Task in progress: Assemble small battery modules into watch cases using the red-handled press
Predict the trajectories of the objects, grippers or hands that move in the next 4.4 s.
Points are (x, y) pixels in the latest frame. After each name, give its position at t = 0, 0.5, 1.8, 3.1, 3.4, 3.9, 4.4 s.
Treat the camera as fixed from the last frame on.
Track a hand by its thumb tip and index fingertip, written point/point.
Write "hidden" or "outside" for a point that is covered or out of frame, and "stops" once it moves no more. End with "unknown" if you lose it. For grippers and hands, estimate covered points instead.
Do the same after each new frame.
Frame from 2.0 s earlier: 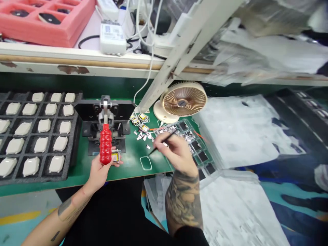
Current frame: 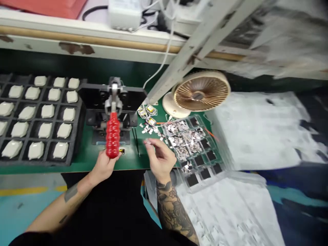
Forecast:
watch case with battery: (120, 151) (120, 153) (122, 156) (117, 154) (131, 157) (132, 162) (126, 154)
white watch back cover: hidden hidden hidden hidden hidden (254, 241) (239, 197)
left hand: (120, 151)/(122, 153) (124, 155)/(122, 159) (126, 157)/(125, 159) (125, 157)/(121, 146) (139, 163)/(136, 152) (138, 170)/(133, 152) (131, 162)/(127, 148)
right hand: (147, 145)/(147, 140) (124, 148)/(123, 150) (127, 151)/(123, 153) (216, 201)/(221, 194) (247, 236)/(253, 235) (248, 233)/(246, 230) (220, 189)/(231, 187)

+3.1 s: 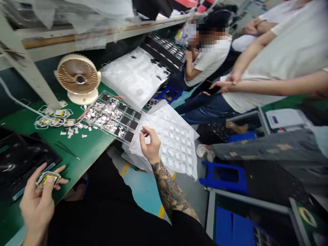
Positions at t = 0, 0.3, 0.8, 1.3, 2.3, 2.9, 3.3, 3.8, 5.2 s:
watch case with battery: (49, 180) (67, 168) (74, 169) (60, 171) (39, 185) (34, 187) (31, 199) (27, 190) (32, 158)
white watch back cover: hidden hidden (175, 135) (138, 126) (36, 184) (33, 187) (30, 199) (26, 190) (32, 158)
left hand: (57, 175)/(49, 169) (73, 167)/(70, 159) (80, 171)/(70, 161) (65, 173)/(59, 164) (31, 192)/(33, 179) (27, 196)/(30, 180) (32, 202)/(25, 195) (25, 197)/(16, 183) unknown
right hand: (141, 137)/(141, 130) (171, 136)/(173, 133) (172, 134)/(172, 133) (131, 130)/(133, 124) (38, 183)/(33, 183) outside (0, 183)/outside (35, 167)/(21, 168) unknown

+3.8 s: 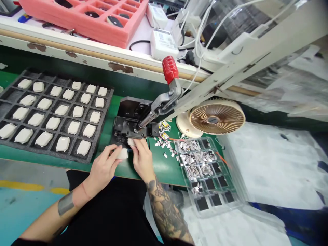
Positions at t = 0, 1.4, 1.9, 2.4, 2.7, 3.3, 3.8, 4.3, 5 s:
black tweezers: (149, 143) (149, 143) (149, 143) (155, 158) (172, 170) (151, 163) (161, 165) (192, 157) (152, 156)
red press handle: (170, 70) hidden (154, 143) stops
watch case with battery: (122, 154) (131, 135) hidden hidden hidden hidden hidden hidden hidden
closed white watch case: (131, 143) (15, 95) hidden hidden hidden hidden hidden hidden hidden
white watch back cover: (122, 153) (131, 134) hidden hidden hidden hidden hidden hidden hidden
left hand: (120, 157)/(125, 146) (15, 94)/(17, 91) unknown

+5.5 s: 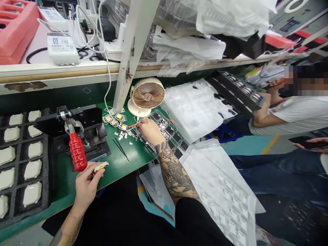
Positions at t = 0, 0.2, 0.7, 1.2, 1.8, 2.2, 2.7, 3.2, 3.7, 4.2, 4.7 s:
watch case with battery: (100, 167) (100, 166) (99, 166) (99, 165) (99, 169) (119, 171) (124, 168) (124, 181) (91, 181) (88, 171) (92, 173)
white watch back cover: hidden hidden hidden hidden hidden hidden (185, 194) (144, 167) (91, 167) (87, 169) (91, 171)
left hand: (102, 169)/(104, 165) (102, 168)/(102, 162) (102, 166)/(105, 161) (102, 166)/(104, 163) (104, 171)/(102, 164) (124, 171)/(118, 160) (129, 175)/(121, 160) (127, 187)/(126, 172) (95, 187)/(93, 171) (88, 175)/(91, 162) (87, 176)/(92, 167)
right hand: (140, 127)/(137, 128) (141, 127)/(139, 127) (112, 158)/(109, 158) (102, 171)/(95, 162) (143, 170)/(145, 158) (191, 196)/(191, 191) (184, 195)/(187, 193) (148, 167)/(145, 163) (93, 174)/(88, 166) (92, 175)/(84, 170) (92, 171)/(92, 171)

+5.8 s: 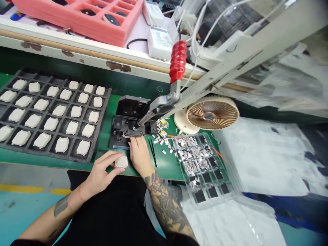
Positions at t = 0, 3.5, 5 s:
red press handle: (178, 61) (154, 144) (194, 78)
left hand: (123, 168)/(125, 156) (125, 154)/(134, 151) (56, 142)/(57, 132)
right hand: (130, 145)/(125, 136) (153, 151)/(146, 155) unknown

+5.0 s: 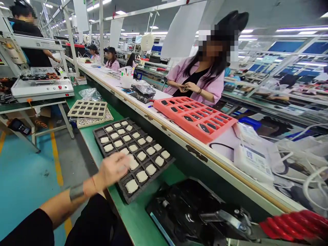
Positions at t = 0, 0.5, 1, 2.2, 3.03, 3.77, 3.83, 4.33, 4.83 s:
watch case with battery: hidden hidden hidden hidden hidden hidden hidden (152, 159) (158, 218)
black foam tray of white cases: (131, 150) (131, 150) (130, 155) hidden hidden (202, 176) stops
black foam tray of dark watch faces: hidden hidden hidden (173, 187) (173, 187) (124, 160) (124, 160) (125, 155) (125, 155)
left hand: (124, 165)/(128, 160) (103, 132)/(103, 130) (105, 145)/(103, 146) unknown

